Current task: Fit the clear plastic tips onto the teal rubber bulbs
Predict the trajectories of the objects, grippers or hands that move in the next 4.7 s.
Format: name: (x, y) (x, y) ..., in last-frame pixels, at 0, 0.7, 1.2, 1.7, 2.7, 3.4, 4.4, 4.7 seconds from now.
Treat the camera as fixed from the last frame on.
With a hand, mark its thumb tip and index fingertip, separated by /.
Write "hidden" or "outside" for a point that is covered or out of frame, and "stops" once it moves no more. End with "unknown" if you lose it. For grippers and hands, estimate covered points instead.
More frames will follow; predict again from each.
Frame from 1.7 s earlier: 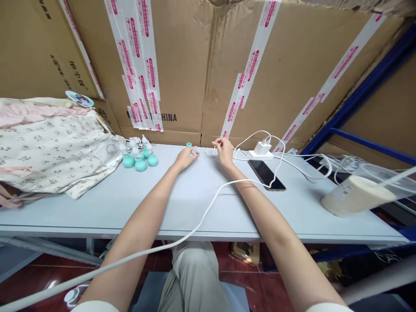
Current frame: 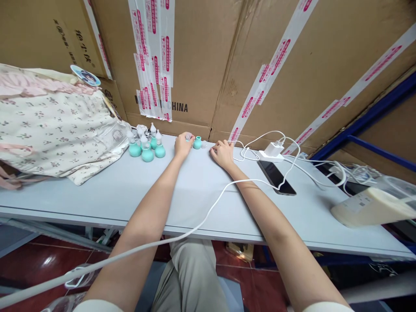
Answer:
teal rubber bulb: (187, 139) (198, 142) (207, 144) (203, 143) (197, 150) (197, 146) stops
clear plastic collar: (188, 136) (211, 142) (213, 138) (216, 130) (205, 147) stops
left hand: (193, 138)/(194, 139) (211, 146)/(212, 133) (214, 144)/(211, 142) (208, 136)/(204, 142) (202, 149)/(198, 144) (200, 151)/(197, 144) stops
right hand: (212, 148)/(212, 151) (211, 136)/(210, 138) (211, 138)/(213, 136) (217, 132)/(214, 127) (206, 147)/(206, 143) (209, 146)/(207, 142) stops

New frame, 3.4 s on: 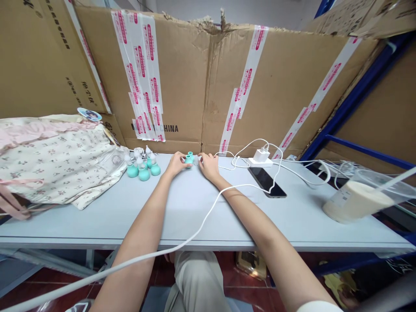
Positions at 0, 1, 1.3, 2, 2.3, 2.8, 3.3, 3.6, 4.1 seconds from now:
teal rubber bulb: (155, 170) (155, 170) (155, 170) (155, 170) (160, 167) (184, 157) (195, 158) stops
clear plastic collar: hidden hidden hidden hidden hidden (188, 153) (202, 155) (201, 153) (201, 158)
clear plastic tip: hidden hidden hidden hidden hidden (193, 151) (207, 153) (207, 153) (206, 159)
left hand: (192, 165)/(189, 159) (192, 166)/(188, 158) (193, 166)/(188, 158) (164, 139)/(168, 137) (132, 137)/(137, 132) (184, 143)/(183, 140) (201, 159)/(197, 157) (201, 157)/(198, 157) (207, 160)/(201, 155)
right hand: (200, 160)/(198, 157) (201, 161)/(197, 156) (201, 161)/(197, 156) (192, 156)/(188, 152) (155, 161)/(150, 153) (191, 151)/(190, 149) (206, 151)/(206, 150) (209, 150)/(209, 150) (207, 154)/(203, 153)

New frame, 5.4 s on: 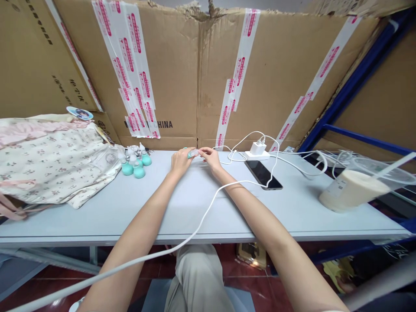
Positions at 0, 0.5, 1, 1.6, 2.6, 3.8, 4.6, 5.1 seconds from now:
teal rubber bulb: (190, 156) (192, 157) (190, 156) (192, 158) (171, 151) (171, 152) (180, 151) (179, 149)
clear plastic collar: (194, 153) (196, 154) (195, 154) (197, 156) (176, 147) (176, 147) (184, 146) (182, 141)
left hand: (195, 154)/(195, 151) (194, 153)/(194, 154) (194, 153)/(192, 155) (192, 155)/(195, 153) (178, 149)/(175, 149) (178, 149)/(175, 149) (187, 148)/(185, 147) (185, 147)/(181, 144)
right hand: (197, 150)/(198, 152) (198, 150)/(199, 152) (199, 150)/(197, 151) (199, 152)/(199, 151) (200, 156)/(199, 155) (200, 154)/(200, 155) (204, 158)/(204, 155) (206, 160)/(208, 159)

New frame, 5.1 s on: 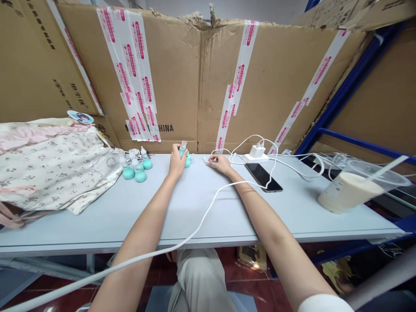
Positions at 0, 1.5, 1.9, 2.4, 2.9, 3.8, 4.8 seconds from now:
teal rubber bulb: (181, 153) (192, 157) (194, 160) (191, 159) (191, 157) (197, 165) (193, 172)
clear plastic collar: (184, 145) (198, 150) (199, 155) (198, 154) (198, 153) (203, 161) hidden
left hand: (186, 150)/(182, 148) (198, 156)/(197, 154) (201, 156)/(201, 157) (196, 157)/(196, 156) (198, 158)/(198, 155) (201, 167)/(200, 160) (195, 174)/(193, 170)
right hand: (207, 164)/(209, 162) (201, 155)/(197, 154) (204, 154)/(201, 153) (200, 152)/(199, 154) (202, 150)/(201, 152) (204, 161)/(205, 161) (199, 169)/(198, 167)

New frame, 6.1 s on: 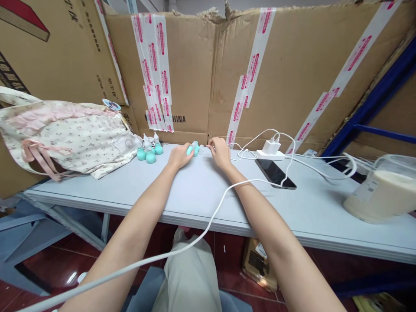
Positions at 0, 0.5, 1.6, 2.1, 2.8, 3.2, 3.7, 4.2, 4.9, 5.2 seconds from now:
teal rubber bulb: (190, 150) (196, 153) (182, 144) (183, 145) (184, 146) (188, 148) (191, 149) (195, 148) (186, 145) (181, 138)
clear plastic collar: (194, 145) (200, 147) (186, 137) (187, 137) (187, 138) (193, 142) (197, 145) (199, 144) (198, 133) (200, 148)
left hand: (193, 151)/(190, 147) (199, 155)/(197, 152) (186, 143)/(184, 141) (188, 144)/(186, 142) (188, 145)/(186, 143) (192, 149)/(191, 145) (196, 151)/(195, 147) (199, 148)/(197, 147) (188, 139)/(185, 142) (185, 135)/(181, 135)
right hand: (209, 143)/(208, 145) (202, 148)/(203, 148) (210, 150)/(209, 152) (207, 153)/(208, 153) (208, 152)/(208, 154) (205, 147)/(206, 148) (195, 146)/(197, 143) (198, 144)/(199, 141) (199, 133)/(197, 130) (201, 151)/(198, 145)

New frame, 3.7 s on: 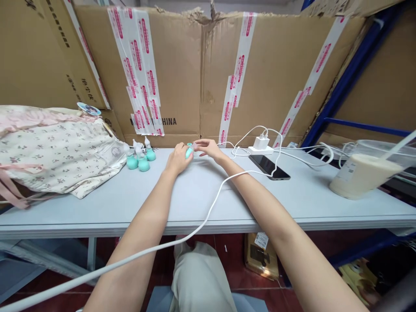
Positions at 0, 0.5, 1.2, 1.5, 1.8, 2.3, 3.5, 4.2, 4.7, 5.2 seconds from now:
teal rubber bulb: (188, 153) (193, 151) (183, 149) (177, 142) (186, 150) (185, 159) (189, 159) stops
teal rubber bulb: (144, 165) (144, 165) (144, 165) (144, 165) (144, 165) (144, 165) (144, 165) hidden hidden (173, 142)
clear plastic collar: (194, 147) (196, 146) (195, 135) (196, 151) (196, 154) (196, 154) (197, 152) hidden hidden hidden
clear plastic tip: hidden hidden hidden hidden hidden hidden hidden (149, 136) (193, 145) (193, 138)
left hand: (193, 154)/(191, 150) (196, 151)/(193, 150) (184, 142)/(179, 146) (180, 139)/(175, 139) (188, 145)/(183, 145) (190, 153)/(184, 153) (180, 143)/(178, 142) (155, 142)/(149, 135) (189, 148)/(188, 145) (185, 136)/(176, 129)
right hand: (193, 149)/(193, 145) (195, 147)/(196, 144) (196, 135)/(193, 133) (197, 153)/(194, 148) (196, 155)/(195, 152) (197, 157)/(197, 149) (199, 153)/(200, 156) (198, 145)/(197, 151) (190, 145)/(187, 141) (195, 135)/(192, 136)

